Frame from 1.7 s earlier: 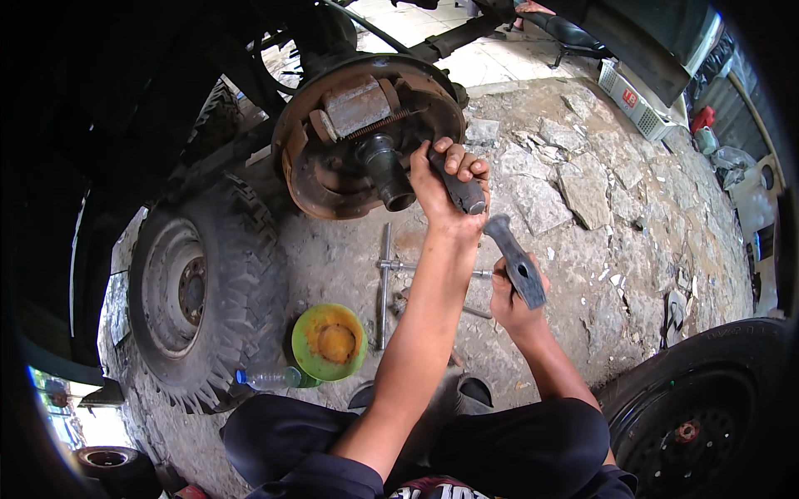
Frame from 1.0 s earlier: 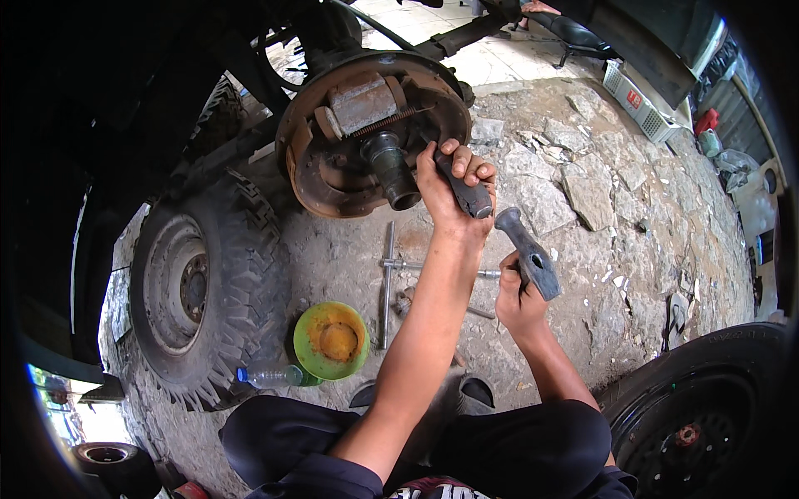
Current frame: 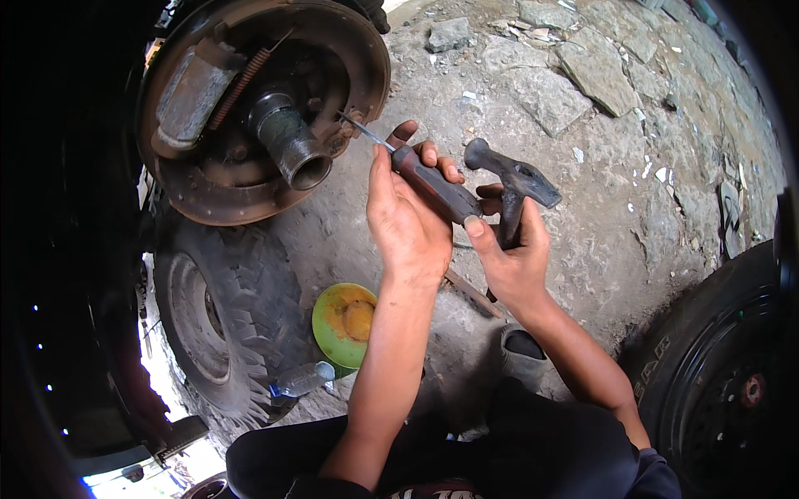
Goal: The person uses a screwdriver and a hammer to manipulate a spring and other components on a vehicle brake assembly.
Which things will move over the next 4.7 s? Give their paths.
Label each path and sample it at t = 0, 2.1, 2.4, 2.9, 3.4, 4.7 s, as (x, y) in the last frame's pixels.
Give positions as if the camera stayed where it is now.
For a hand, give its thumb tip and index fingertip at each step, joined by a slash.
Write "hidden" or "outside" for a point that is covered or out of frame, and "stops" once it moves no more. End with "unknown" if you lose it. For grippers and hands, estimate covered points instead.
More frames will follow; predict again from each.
black-handled screwdriver: (417, 171) (323, 260) (328, 251) (280, 249) (340, 268) (454, 162)
dark steel hammer: (512, 191) (466, 252) (482, 245) (479, 262) stops
left hand: (375, 145)/(416, 130) (349, 238)/(355, 241) (353, 230)/(358, 238) (294, 215)/(311, 228) (366, 254)/(373, 260) (332, 243)/(336, 224)
right hand: (468, 221)/(484, 194) (473, 259)/(477, 245) (482, 247)/(488, 236) (307, 33)/(308, 47) (392, 94)/(396, 105) (440, 179)/(443, 173)

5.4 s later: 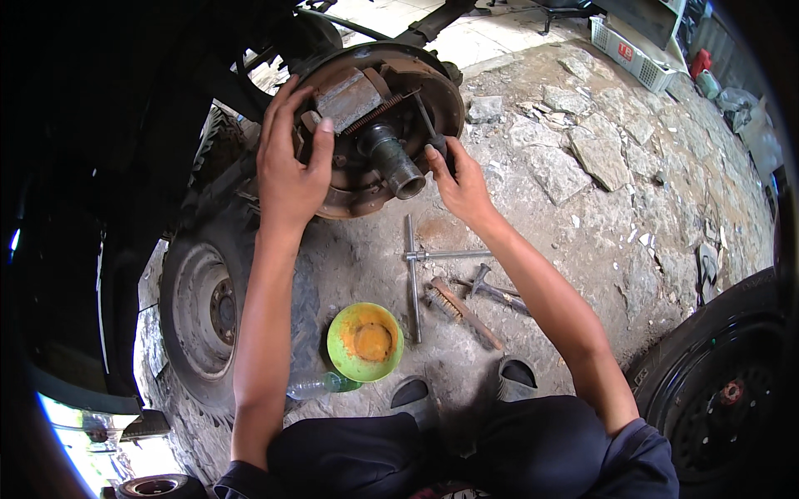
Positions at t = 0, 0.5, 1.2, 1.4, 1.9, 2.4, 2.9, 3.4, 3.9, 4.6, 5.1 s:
left hand: (326, 121)/(307, 87) (281, 134)/(304, 90) (292, 139)/(307, 95) (301, 138)/(310, 97) (317, 127)/(314, 98) (320, 134)/(314, 102) (304, 144)/(317, 100) (297, 145)/(322, 103) (293, 145)/(320, 105) (299, 145)/(318, 107) (302, 144)/(317, 107)
right hand: (428, 150)/(433, 151) (422, 148)/(427, 145) (431, 151)/(442, 153) (434, 152)/(446, 156) (436, 152)/(450, 155) (415, 148)/(427, 147) (427, 147)/(446, 148) (428, 145)/(439, 141) (428, 145)/(439, 139) (424, 143)/(433, 129) (418, 142)/(425, 135)

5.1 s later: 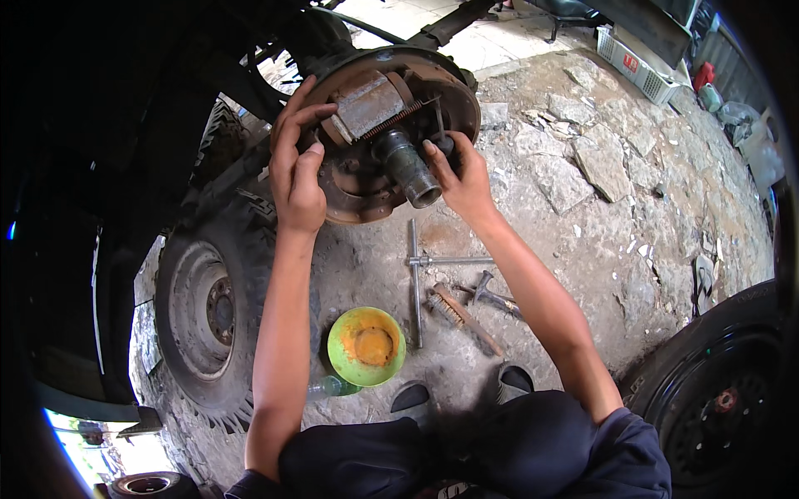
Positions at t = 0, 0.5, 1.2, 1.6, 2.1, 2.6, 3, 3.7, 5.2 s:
black-handled screwdriver: (444, 143) (440, 144) (455, 144) (459, 161) (479, 162) (502, 104) (476, 74) (319, 7) (543, 56)
rusty curved brake shoe: hidden hidden hidden hidden hidden hidden hidden (317, 133) (312, 154)
right hand: (427, 149)/(435, 142) (425, 143)/(424, 145) (445, 130)/(442, 159) (448, 130)/(444, 166) (468, 155)/(475, 166) (494, 122)/(501, 96) (495, 75)/(488, 63) (294, 4)/(336, 8) outside/(548, 5)

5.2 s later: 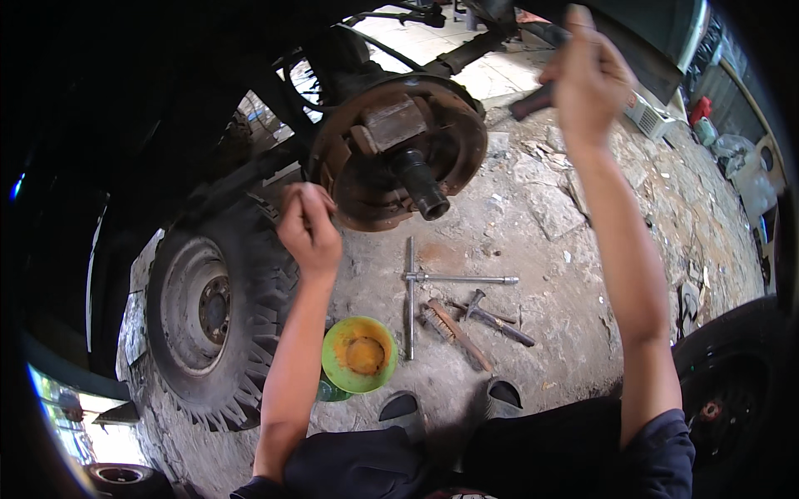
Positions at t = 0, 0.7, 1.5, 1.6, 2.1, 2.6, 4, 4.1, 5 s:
black-handled screwdriver: (547, 95) (431, 218) (392, 232) (392, 231) (391, 221) (385, 200) (376, 116) (378, 112) (455, 211)
left hand: (315, 186)/(326, 201) (388, 214)/(400, 213) (372, 205)/(373, 202) (368, 204)/(371, 200) (333, 192)/(315, 176) (345, 185)/(322, 160) (350, 180)/(324, 160) (350, 177)/(325, 159) (358, 155)/(339, 127)
right hand: (565, 28)/(555, 51) (504, 150)/(486, 184) (393, 243)/(390, 248) (393, 240)/(391, 246) (391, 227)/(384, 236) (385, 211)/(390, 198) (377, 141)/(398, 125) (374, 140)/(395, 124) (471, 230)/(463, 198)

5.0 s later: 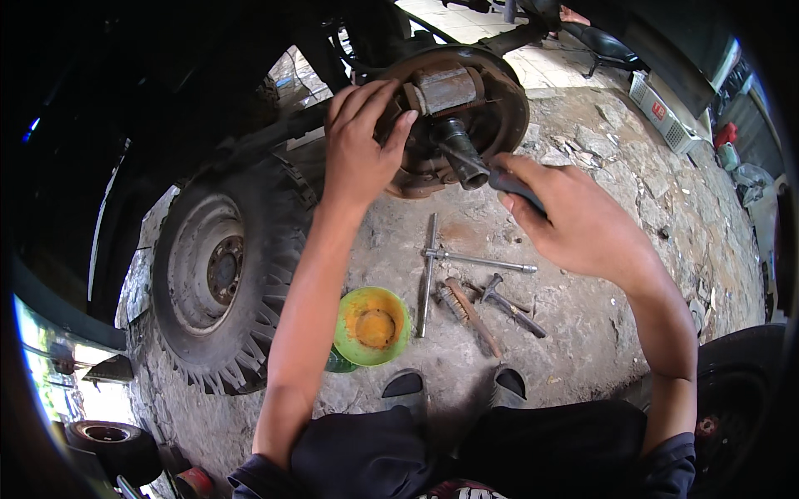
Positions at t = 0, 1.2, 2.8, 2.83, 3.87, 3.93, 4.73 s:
black-handled screwdriver: (502, 180) (531, 144) (482, 132) (479, 130) (491, 139) (492, 138) (480, 143)
left hand: (406, 115)/(391, 84) (415, 119)/(409, 87) (464, 96)/(472, 61) (464, 96)/(473, 62) (473, 203)/(477, 197) (473, 235)/(475, 232) (486, 179)/(477, 168)
right hand: (517, 201)/(510, 170) (537, 158)/(535, 144) (487, 103)/(473, 116) (484, 104)/(471, 118) (487, 133)/(485, 140) (485, 131)/(484, 136) (469, 128)/(469, 130)

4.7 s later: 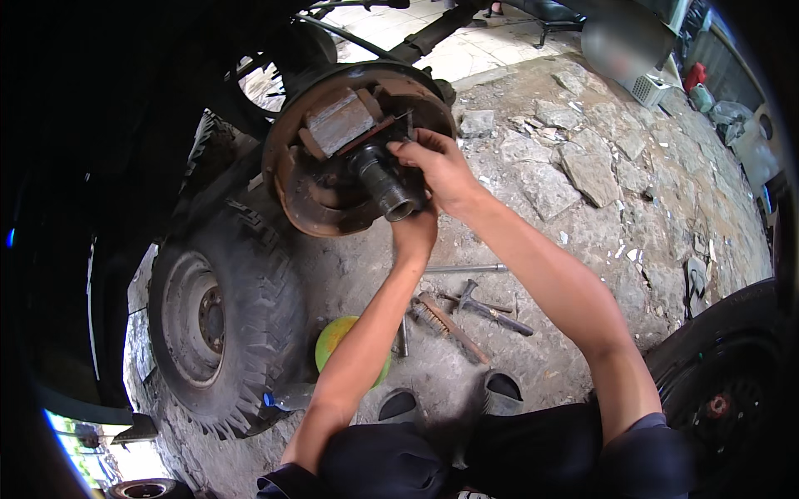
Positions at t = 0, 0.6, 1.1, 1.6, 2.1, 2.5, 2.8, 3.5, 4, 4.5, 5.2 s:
black-handled screwdriver: (413, 156) (412, 158) (455, 202) (388, 263) (348, 226) (351, 212) (349, 206) (340, 223) (346, 218) (346, 219) (345, 243)
left hand: (431, 190)/(421, 180) (432, 188)/(417, 171) (475, 233)/(470, 218) (373, 295)/(374, 281) (292, 242)/(285, 225) (295, 192)/(266, 164) (300, 196)/(278, 168) (300, 202)/(277, 178) (324, 190)/(279, 175) (323, 185)/(281, 171) (317, 189)/(280, 174)
right hand: (392, 147)/(392, 148) (390, 147)/(393, 148) (437, 196)/(439, 190) (372, 272)/(376, 253) (330, 229)/(338, 214) (338, 219)/(351, 197) (340, 217)/(358, 196) (326, 229)/(336, 214) (335, 231)/(349, 200) (346, 237)/(354, 198) (333, 250)/(345, 224)

